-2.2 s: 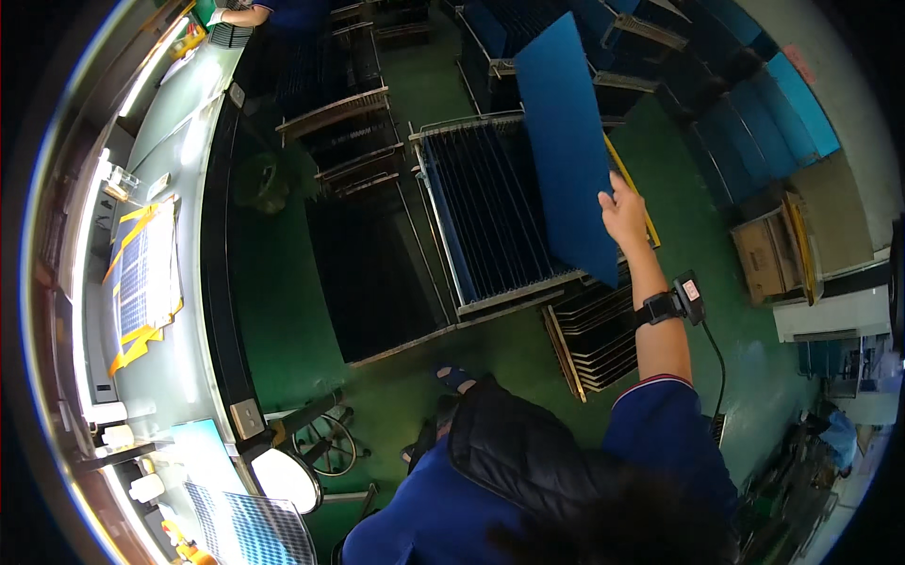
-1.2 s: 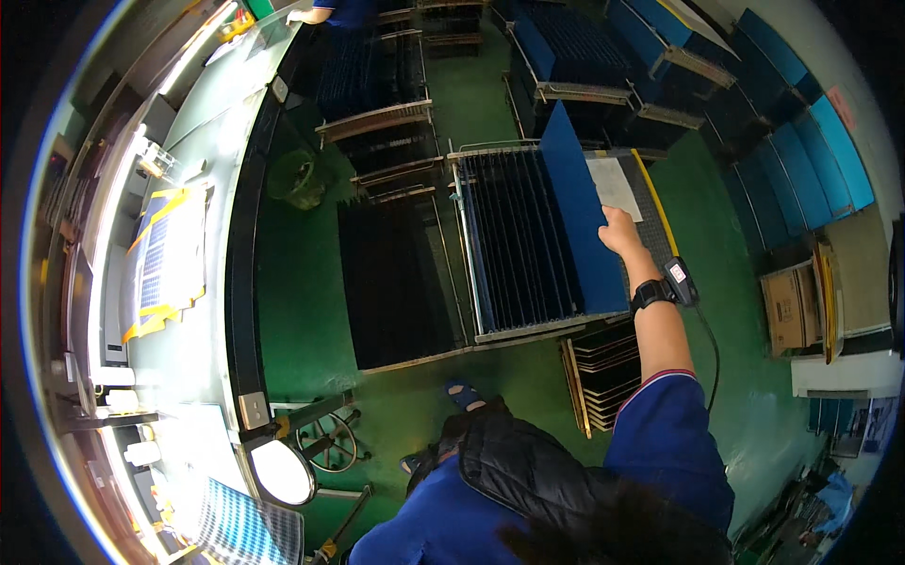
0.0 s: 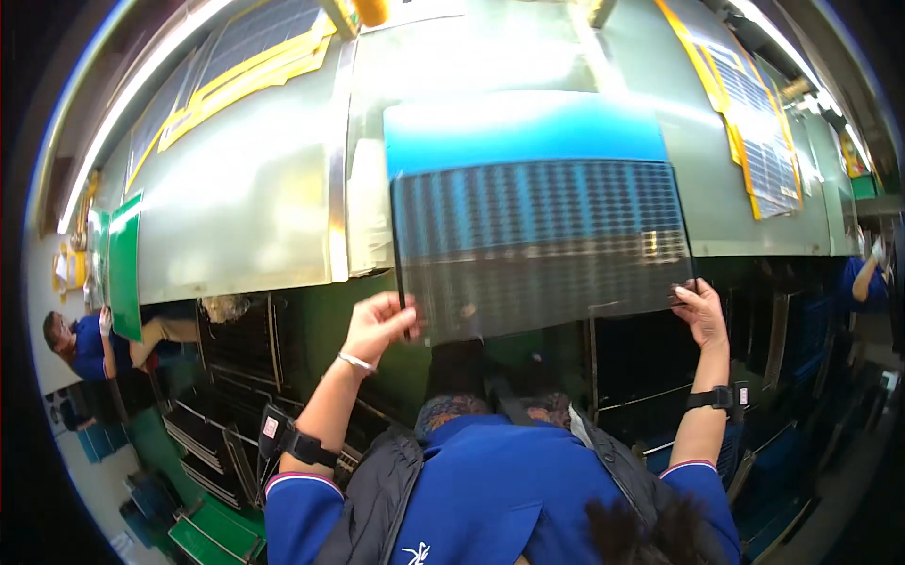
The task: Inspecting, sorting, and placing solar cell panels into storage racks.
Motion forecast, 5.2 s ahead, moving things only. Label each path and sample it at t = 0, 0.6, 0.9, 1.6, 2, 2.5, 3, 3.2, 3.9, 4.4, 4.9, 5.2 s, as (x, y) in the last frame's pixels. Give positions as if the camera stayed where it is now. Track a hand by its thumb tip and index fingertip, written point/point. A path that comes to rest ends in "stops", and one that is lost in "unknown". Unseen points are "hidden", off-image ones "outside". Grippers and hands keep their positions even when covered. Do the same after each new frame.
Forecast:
blue rectangular panel: (529, 169) (529, 169) (529, 169) (529, 169) (529, 169) (529, 169) (529, 169) (529, 169) (529, 169) (529, 169) (529, 169) (518, 205)
black-patterned transparent film: (543, 247) (539, 187) (538, 189) (536, 188) (515, 207) (509, 207) (514, 210) (512, 209) (514, 210) (506, 195) (506, 195) (505, 204)
left hand: (414, 312)/(414, 307) (410, 256)/(408, 227) (411, 260)/(409, 226) (411, 261)/(408, 226) (394, 270)/(392, 235) (401, 266)/(398, 233) (403, 265)/(390, 221) (422, 184)/(404, 152) (392, 141)/(387, 126) (411, 143)/(376, 121) (417, 317)/(398, 276) (355, 262)/(363, 247)
right hand: (682, 287)/(683, 282) (686, 214)/(685, 212) (686, 215)/(685, 212) (683, 215)/(683, 213) (668, 166)/(670, 148) (643, 123)/(640, 111) (641, 125)/(649, 109) (635, 127)/(640, 109) (663, 239)/(674, 184) (628, 135)/(645, 112) (642, 298)/(661, 250) (664, 248)/(651, 238)

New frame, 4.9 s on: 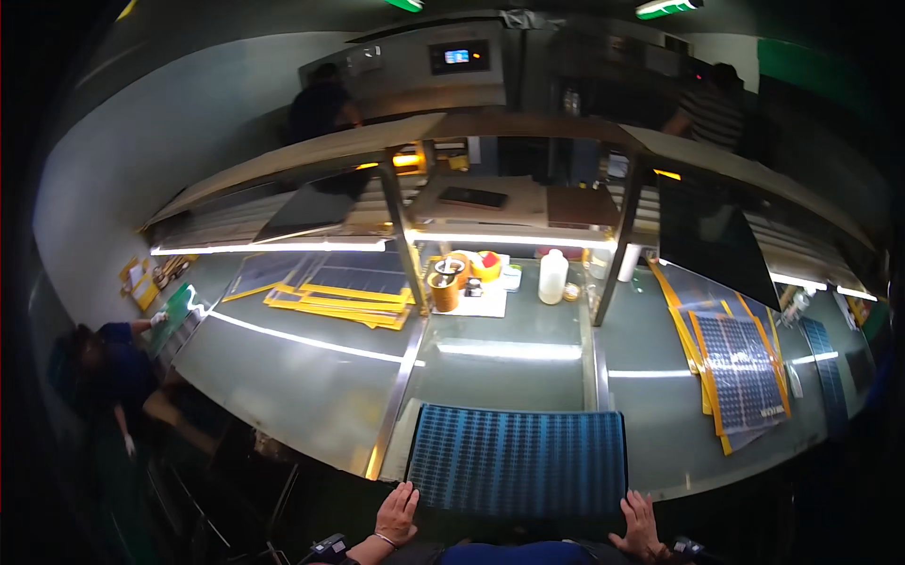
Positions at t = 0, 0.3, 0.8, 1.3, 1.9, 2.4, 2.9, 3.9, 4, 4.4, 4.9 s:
blue rectangular panel: (518, 460) (512, 466) (699, 129) (693, 231) (693, 231) hidden hidden hidden hidden hidden hidden
black-patterned transparent film: (518, 460) (511, 464) (698, 129) (693, 231) (693, 231) hidden hidden hidden hidden hidden hidden
black copper-edged panel: (317, 205) (317, 205) (317, 205) (317, 205) (304, 235) (305, 415) hidden hidden hidden hidden hidden
clear film sheet: hidden hidden hidden hidden (298, 233) (309, 416) hidden hidden hidden hidden hidden
left hand: (419, 523)/(415, 493) (389, 472)/(398, 466) (353, 395)/(344, 379) (299, 298)/(305, 301) (288, 265)/(286, 274) (277, 473)/(263, 474) (359, 399)/(350, 380) outside/(549, 564) outside outside/(538, 558) outside
right hand: (605, 535)/(623, 499) (621, 496)/(608, 490) (741, 247)/(746, 249) (660, 263)/(669, 254) (553, 485)/(560, 475) (530, 462)/(544, 447) (502, 551)/(516, 538) unknown

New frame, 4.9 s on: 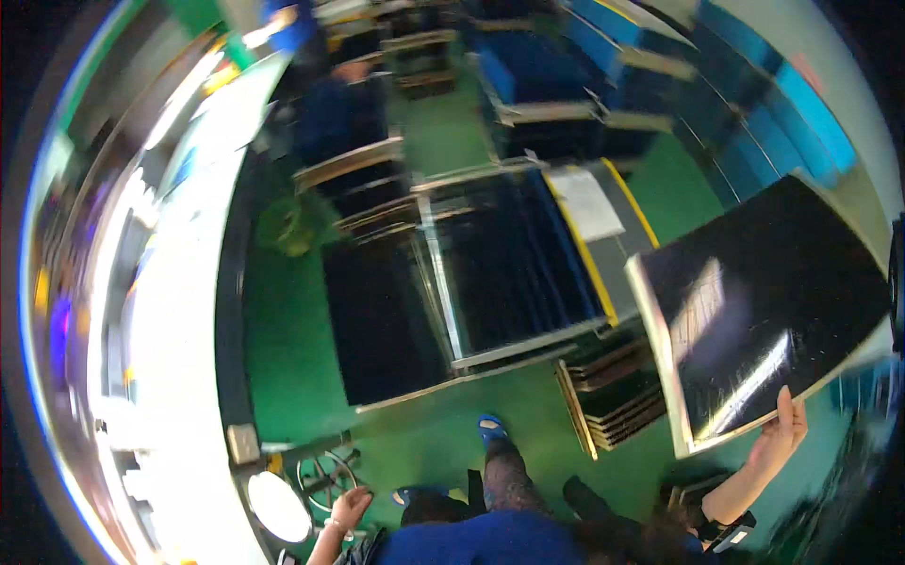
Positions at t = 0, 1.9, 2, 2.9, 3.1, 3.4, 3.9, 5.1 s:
black copper-edged panel: (756, 311) (229, 513) (228, 514) (239, 523) (233, 520) (220, 518) (178, 517) (216, 523)
left hand: (366, 500)/(361, 493) outside outside outside outside outside outside outside
right hand: (778, 384)/(775, 400) (246, 534)/(249, 538) (245, 535)/(250, 540) (272, 544)/(279, 548) (266, 549)/(274, 553) (253, 550)/(264, 557) (189, 530)/(164, 512) outside

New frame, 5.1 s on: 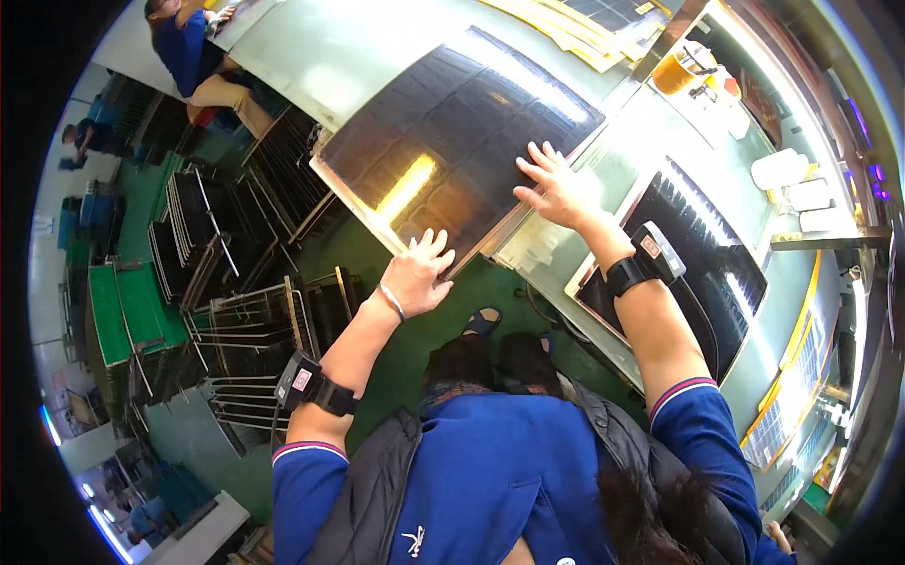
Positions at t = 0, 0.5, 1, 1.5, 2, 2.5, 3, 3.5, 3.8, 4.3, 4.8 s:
clear film sheet: (460, 145) (458, 142) (469, 127) (592, 180) (606, 327) (675, 292) (674, 295) (684, 294) (674, 296) (675, 290) (678, 288)
left hand: (447, 285)/(450, 252) (446, 281)/(446, 266) (502, 241)/(511, 217) (456, 177)/(459, 167) (494, 312)/(494, 299) (576, 280)/(602, 257) (567, 292)/(612, 265) (578, 293)/(621, 261) (547, 299)/(590, 262) stops
right hand: (520, 192)/(521, 162) (524, 227)/(510, 176) (507, 146)/(498, 152) (591, 297)/(580, 274) (641, 432)/(635, 427) (718, 385)/(722, 377) (718, 389)/(722, 382) (725, 393)/(730, 384) (749, 323)/(745, 319) (751, 295)/(749, 297) (755, 291)/(762, 284)

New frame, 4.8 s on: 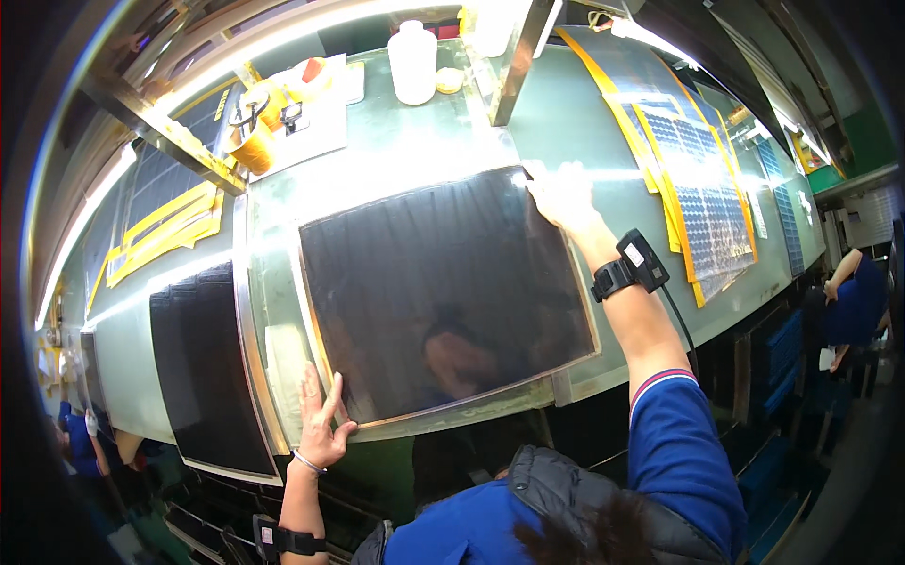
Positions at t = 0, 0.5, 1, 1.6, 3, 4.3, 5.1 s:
black copper-edged panel: (209, 370) (209, 370) (209, 370) (209, 370) (209, 370) (283, 371) (272, 367)
clear film sheet: (444, 294) (441, 296) (457, 290) (457, 312) hidden hidden hidden
left hand: (354, 429)/(344, 379) (332, 252)/(310, 228) (322, 239)/(304, 216) (336, 265)/(314, 241) (262, 266)/(245, 261) (277, 471)/(233, 452) (337, 495)/(328, 482)
right hand: (538, 181)/(539, 163) (530, 188)/(537, 165) (587, 354)/(594, 282) (587, 367)/(570, 320) (450, 398)/(443, 364) (334, 424)/(331, 411) (319, 419)/(318, 423)

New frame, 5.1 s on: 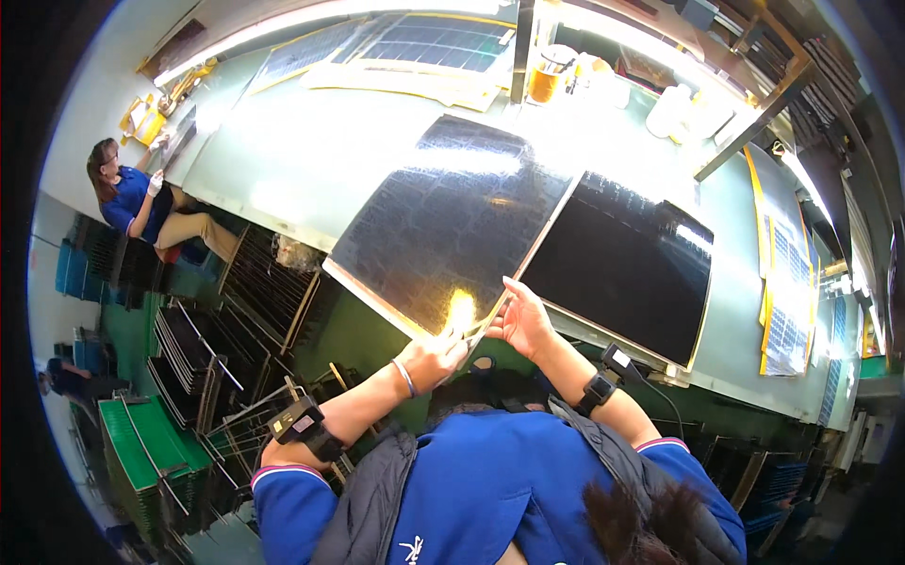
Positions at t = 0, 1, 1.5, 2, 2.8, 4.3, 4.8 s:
black copper-edged panel: (450, 233) (689, 530) outside outside outside stops
clear film sheet: (450, 233) (578, 251) hidden hidden hidden hidden hidden
left hand: (457, 360)/(460, 342) (485, 217)/(484, 221) (589, 348)/(592, 333) (597, 460)/(605, 446) (557, 514)/(567, 504) (536, 506)/(545, 498) (539, 503)/(548, 495)
right hand: (507, 278)/(485, 289) outside outside outside outside outside outside

